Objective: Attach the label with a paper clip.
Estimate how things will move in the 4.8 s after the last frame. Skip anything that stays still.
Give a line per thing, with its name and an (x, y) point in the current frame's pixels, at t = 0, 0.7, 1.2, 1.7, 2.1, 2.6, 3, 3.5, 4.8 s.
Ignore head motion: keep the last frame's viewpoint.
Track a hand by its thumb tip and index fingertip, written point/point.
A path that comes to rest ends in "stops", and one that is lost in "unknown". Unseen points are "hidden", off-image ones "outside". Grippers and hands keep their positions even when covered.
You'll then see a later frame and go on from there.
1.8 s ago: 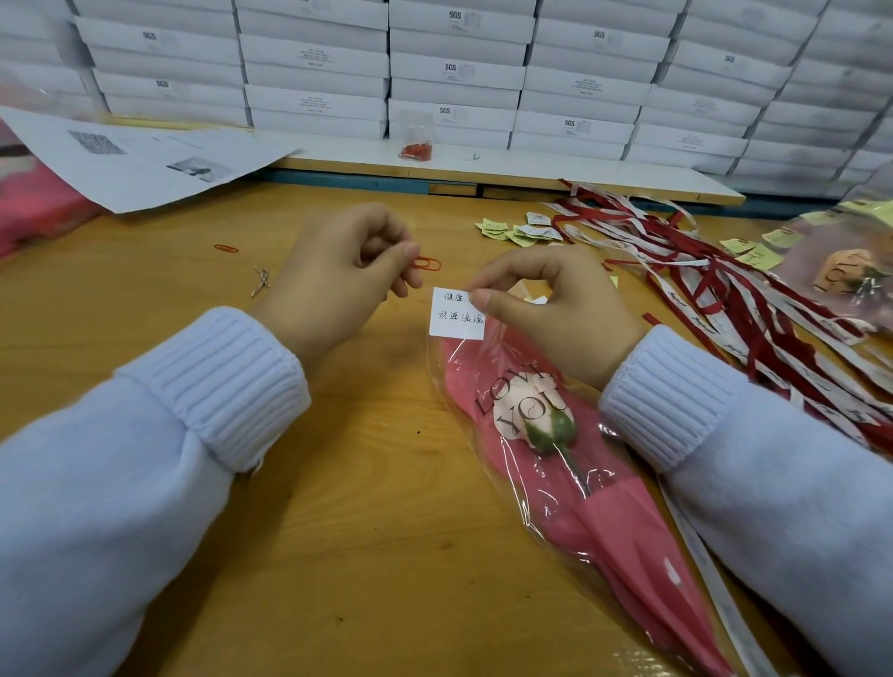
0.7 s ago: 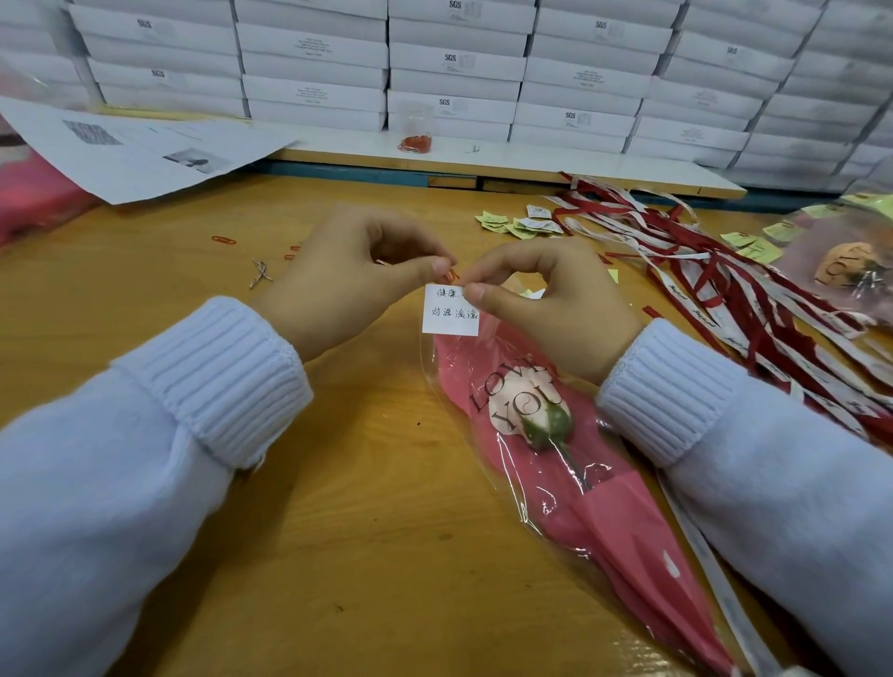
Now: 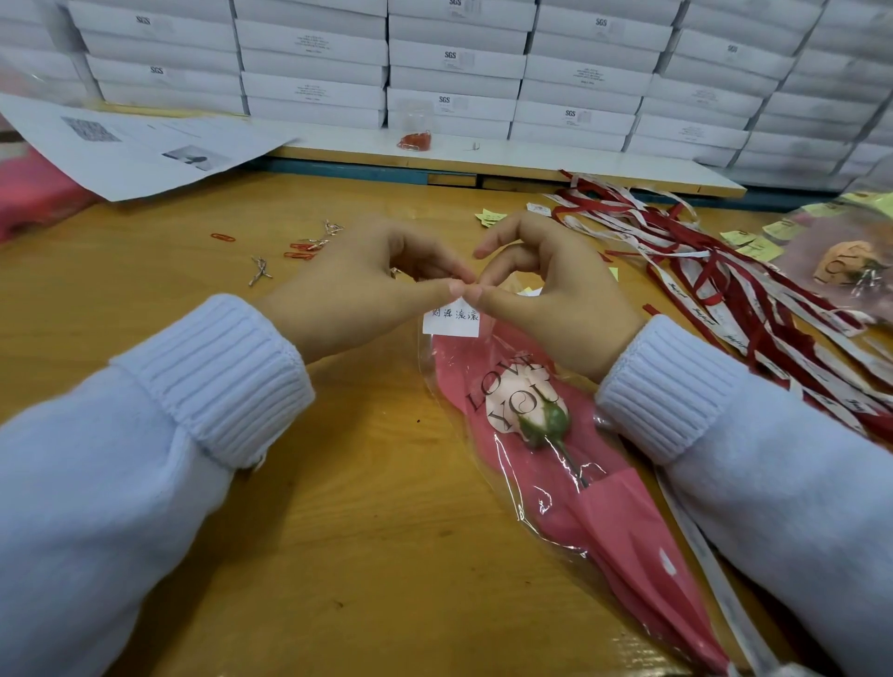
red paper clip: (457, 281) (457, 282) (459, 284) (464, 269) (467, 269) (465, 274) (464, 285) (465, 286) (463, 299)
left hand: (471, 279)/(487, 280) (466, 262)/(476, 267) (462, 266)/(471, 275) (471, 271)/(476, 249) (463, 268)/(459, 263) (466, 284)/(461, 268) (462, 280)/(461, 281) (465, 274)/(459, 296) (455, 272)/(437, 302)
right hand: (454, 287)/(474, 255) (453, 294)/(466, 255) (460, 288)/(471, 255) (469, 274)/(475, 249) (476, 269)/(453, 248) (472, 271)/(452, 255) (471, 272)/(453, 268) (442, 285)/(447, 261) (453, 284)/(456, 289)

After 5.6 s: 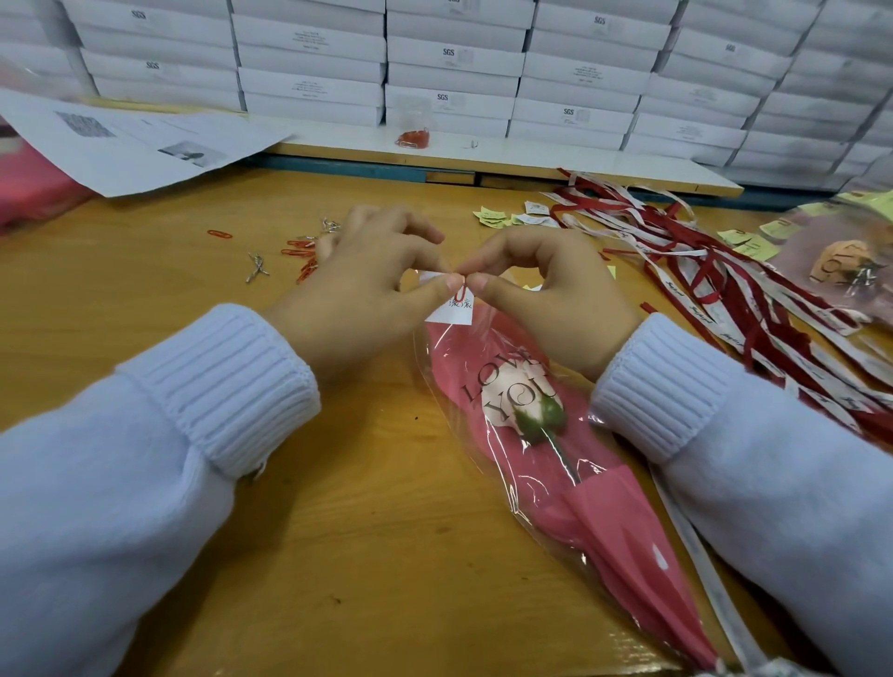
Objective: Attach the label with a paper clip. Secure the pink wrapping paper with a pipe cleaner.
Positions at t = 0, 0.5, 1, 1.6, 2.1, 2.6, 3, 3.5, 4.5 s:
red paper clip: (459, 289) (460, 280) (449, 259) (418, 213) (388, 168) hidden hidden hidden hidden
white handwritten label: (448, 302) (450, 294) (433, 274) (364, 242) (377, 172) hidden hidden hidden (875, 162)
pink-wrapped cream rose with white bow: (578, 482) (579, 481) (575, 473) (528, 420) (540, 378) hidden hidden hidden outside
left hand: (464, 275)/(454, 297) (464, 261)/(463, 282) (455, 260)/(452, 263) (360, 233)/(336, 206) (520, 327)/(527, 319) unknown
right hand: (464, 277)/(456, 274) (466, 266)/(458, 269) (479, 251)/(475, 225) (472, 348)/(451, 298) (475, 275)/(470, 273) unknown

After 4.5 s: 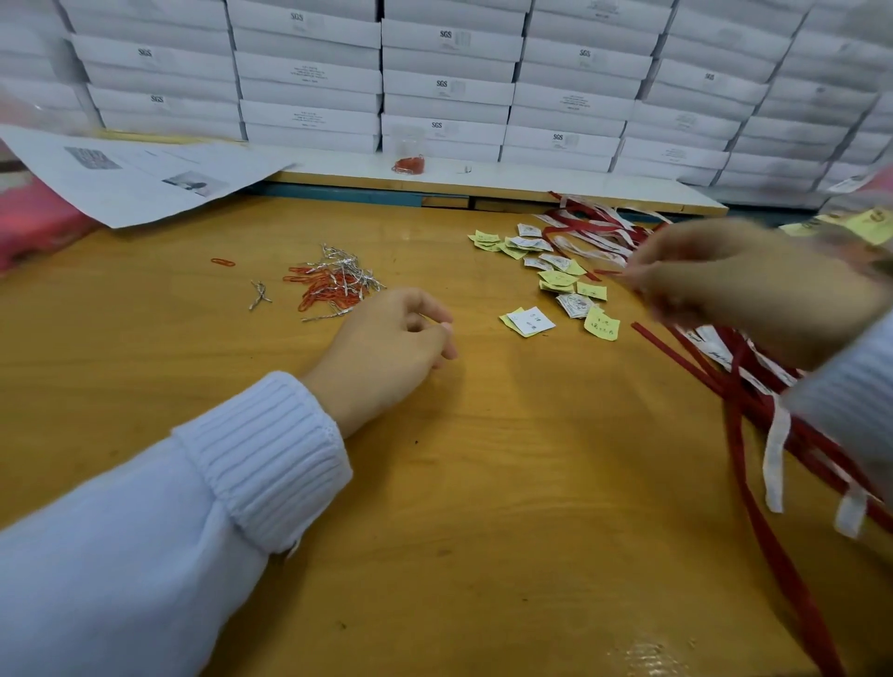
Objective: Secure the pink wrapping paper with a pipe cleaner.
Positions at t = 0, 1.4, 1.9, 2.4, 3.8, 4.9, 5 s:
pink-wrapped orange rose: (33, 218) hidden hidden hidden (521, 417) (511, 415) (511, 415)

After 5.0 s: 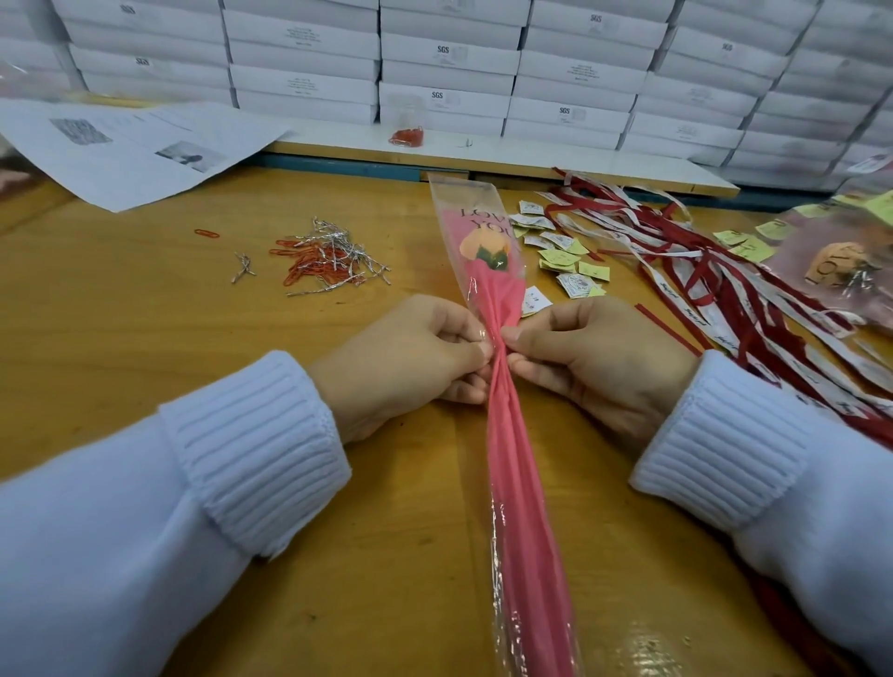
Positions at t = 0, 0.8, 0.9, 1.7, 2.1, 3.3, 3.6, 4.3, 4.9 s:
pink-wrapped orange rose: (505, 398) (510, 396) (510, 395) (507, 404) (513, 391) (517, 386) (521, 385) stops
silver twist tie: hidden hidden hidden hidden hidden hidden hidden (392, 215) (526, 303)
left hand: (493, 352)/(498, 369) (497, 334)/(503, 363) (497, 339)/(499, 366) (491, 362)/(498, 375) (492, 345)/(499, 354) (492, 317)/(496, 329) (335, 284)/(327, 277) (377, 223)/(380, 238) (508, 302)/(520, 330)
right hand: (495, 335)/(498, 345) (491, 344)/(490, 346) (492, 343)/(492, 341) (479, 370)/(483, 369) (489, 349)/(493, 339) (488, 333)/(483, 349) stops

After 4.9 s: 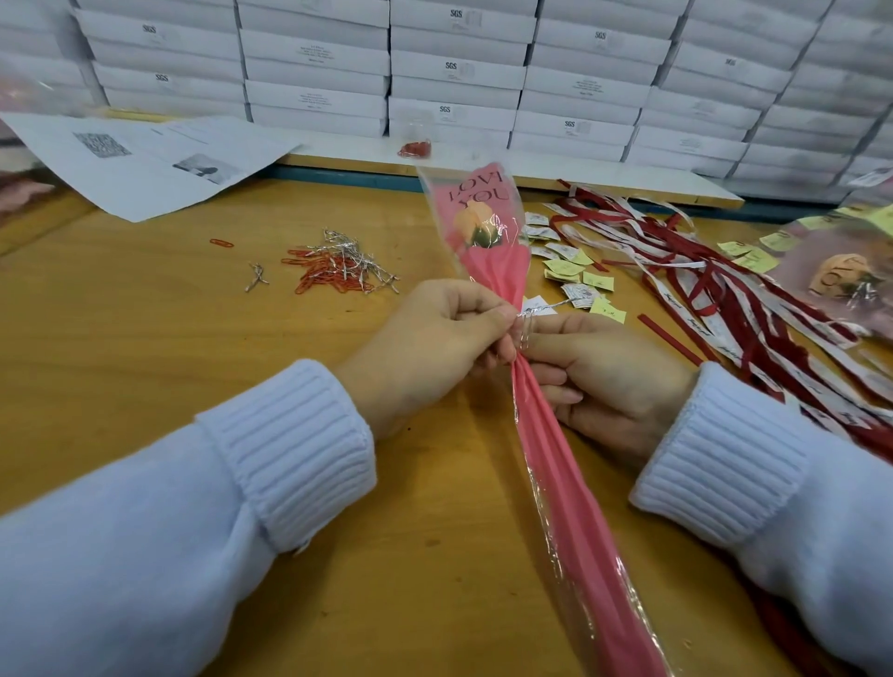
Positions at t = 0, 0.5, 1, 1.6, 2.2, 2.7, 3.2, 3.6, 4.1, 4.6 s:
pink-wrapped orange rose: (530, 394) (531, 394) (531, 398) (530, 393) (525, 396) (510, 399) (513, 396) (519, 395) (547, 394) (541, 392)
silver twist tie: (530, 313) (452, 276) (333, 249) (530, 309) (507, 322) (526, 338) (518, 339) (501, 328) (509, 325) (507, 323)
left hand: (513, 311)/(524, 338) (446, 292)/(452, 296) (324, 255)/(318, 274) (515, 317)/(509, 352) (504, 324)/(497, 349) (513, 335)/(492, 358) (501, 331)/(492, 368) (500, 325)/(509, 355) (504, 334)/(517, 339) (497, 337)/(513, 330)
right hand: (495, 340)/(492, 357) (503, 340)/(487, 345) (499, 342)/(486, 353) (499, 338)/(478, 339) (499, 310)/(484, 340) (478, 369)/(464, 370) (480, 350)/(465, 364) (494, 320)/(480, 345) (509, 327)/(501, 335) (509, 331)/(501, 342)

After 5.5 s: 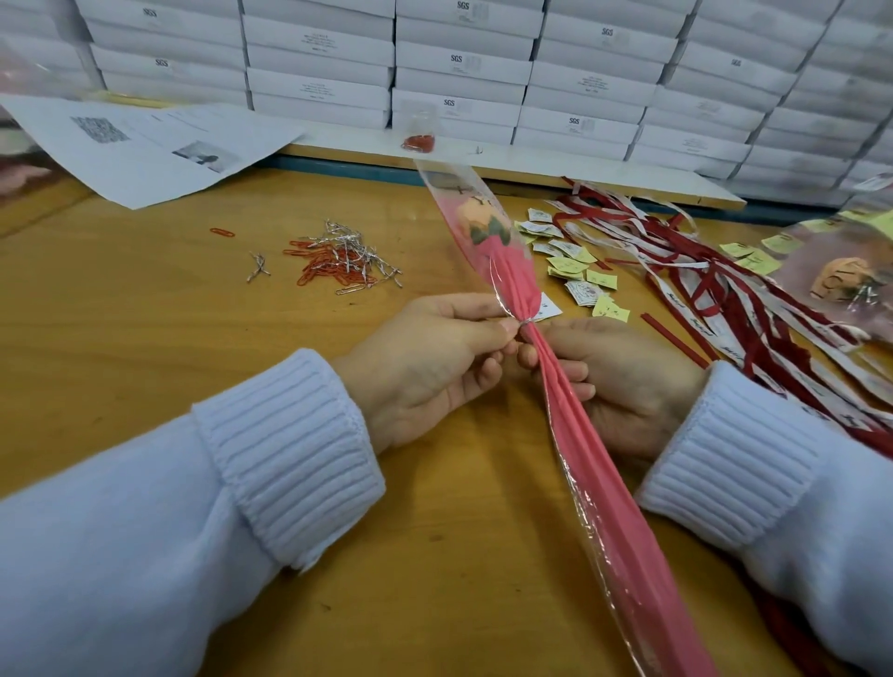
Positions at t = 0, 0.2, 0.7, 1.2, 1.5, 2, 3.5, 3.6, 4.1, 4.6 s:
pink-wrapped orange rose: (560, 391) (562, 392) (547, 395) (547, 386) (539, 385) (549, 387) (552, 387) (551, 386) (557, 377) (558, 383)
silver twist tie: (525, 322) (525, 327) (529, 323) (520, 311) (512, 311) (519, 309) (528, 303) stops
left hand: (522, 330)/(539, 329) (525, 333)/(537, 334) (522, 319)/(518, 348) (511, 306)/(516, 333) (507, 308)/(519, 317) (508, 325)/(501, 312) (512, 295)/(509, 307) (513, 292)/(515, 310) (528, 310)/(536, 317) (514, 305)/(508, 298)
right hand: (507, 333)/(511, 352) (508, 331)/(515, 359) (513, 329)/(502, 321) (520, 306)/(511, 311) (521, 308)/(511, 304) (530, 299)/(514, 290) (532, 295)/(521, 297) (533, 295)/(514, 294) (534, 295)/(516, 285) (539, 290)/(523, 286)

